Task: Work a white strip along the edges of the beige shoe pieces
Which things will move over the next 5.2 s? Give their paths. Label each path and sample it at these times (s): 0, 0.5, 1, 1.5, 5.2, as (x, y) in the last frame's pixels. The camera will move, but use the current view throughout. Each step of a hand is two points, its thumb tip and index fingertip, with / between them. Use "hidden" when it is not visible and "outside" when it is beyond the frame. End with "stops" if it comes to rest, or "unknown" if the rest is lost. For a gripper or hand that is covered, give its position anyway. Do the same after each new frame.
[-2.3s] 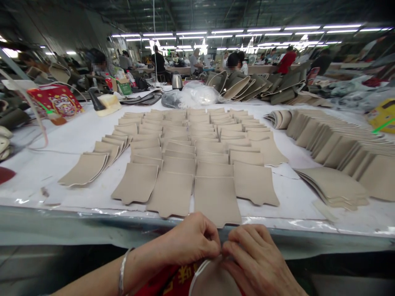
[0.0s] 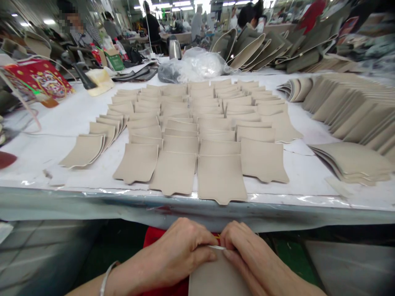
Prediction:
beige shoe piece: (216, 275) (219, 278) (231, 277) (242, 281) hidden
beige shoe piece: (283, 128) (283, 128) (283, 128) (283, 128) (308, 111)
left hand: (215, 256)/(217, 268) (221, 253)/(207, 267) (220, 255)/(212, 268) (235, 256)/(228, 268) unknown
right hand: (232, 244)/(227, 259) (235, 247)/(232, 266) (247, 256)/(232, 231) (249, 259)/(238, 236) (331, 95)/(330, 99)

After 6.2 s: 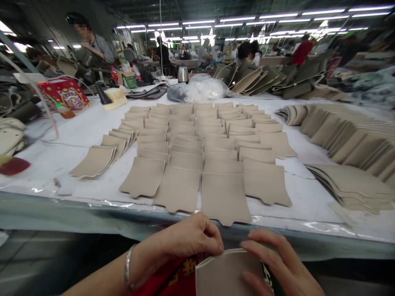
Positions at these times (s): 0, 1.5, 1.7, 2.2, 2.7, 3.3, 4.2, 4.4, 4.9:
beige shoe piece: (227, 275) (212, 289) (213, 295) outside outside outside outside outside outside
left hand: (220, 254)/(221, 259) (213, 251)/(212, 254) (219, 257)/(215, 274) (203, 281)/(209, 290) (208, 288)/outside (222, 287)/outside (235, 291)/outside (236, 291)/outside (228, 284)/outside
right hand: (250, 266)/(238, 251) (244, 288)/outside (240, 281)/outside (232, 276)/(233, 293) (235, 278)/outside (245, 294)/(240, 282) outside outside (249, 293)/outside

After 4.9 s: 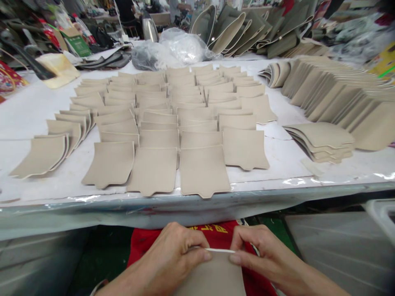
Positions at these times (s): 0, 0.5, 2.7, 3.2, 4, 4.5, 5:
beige shoe piece: (216, 275) (206, 274) (322, 134) stops
beige shoe piece: (244, 149) (244, 149) (244, 149) (258, 147) (220, 231) (215, 235) (211, 239)
left hand: (208, 251)/(205, 263) (199, 248)/(196, 264) unknown
right hand: (228, 252)/(240, 262) (209, 256)/(208, 264) (275, 127)/(275, 126) (280, 129)/(278, 135) (239, 202)/(246, 218) (267, 184)/(257, 197) (336, 196)/(320, 219)

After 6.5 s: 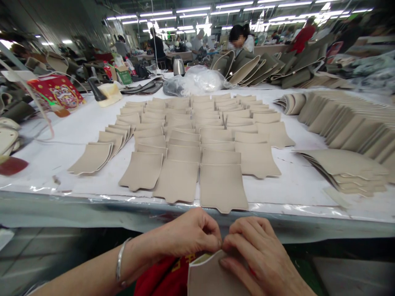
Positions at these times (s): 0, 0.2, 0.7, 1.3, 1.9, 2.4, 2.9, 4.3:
beige shoe piece: (213, 278) (214, 281) (212, 280) (211, 281) (209, 281) (214, 278) (213, 280) (227, 285)
left hand: (215, 249)/(215, 254) (216, 249)/(217, 256) (206, 242)/(207, 249) (205, 243)/(204, 250) (210, 232)/(207, 251) (201, 254)/(203, 260) (204, 252)/(210, 268) (220, 257)/(221, 273)
right hand: (228, 250)/(229, 258) (229, 247)/(233, 258) (223, 251)/(226, 264) (223, 247)/(226, 257) (235, 256)/(227, 269) (229, 248)/(226, 262) (231, 248)/(228, 264) (230, 259)/(235, 267)

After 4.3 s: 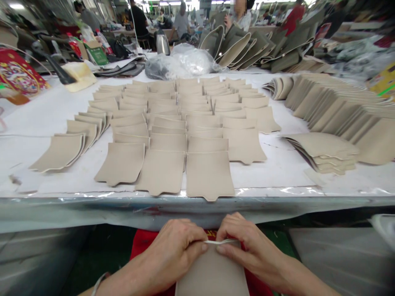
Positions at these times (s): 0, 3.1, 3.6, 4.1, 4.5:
beige shoe piece: (212, 271) hidden (325, 111) stops
beige shoe piece: (244, 146) (301, 85) (207, 169) (199, 181) (197, 179)
right hand: (216, 245)/(221, 252) (327, 95)/(327, 105) (228, 159)/(225, 172) (219, 173)/(207, 166) (211, 165)/(204, 170)

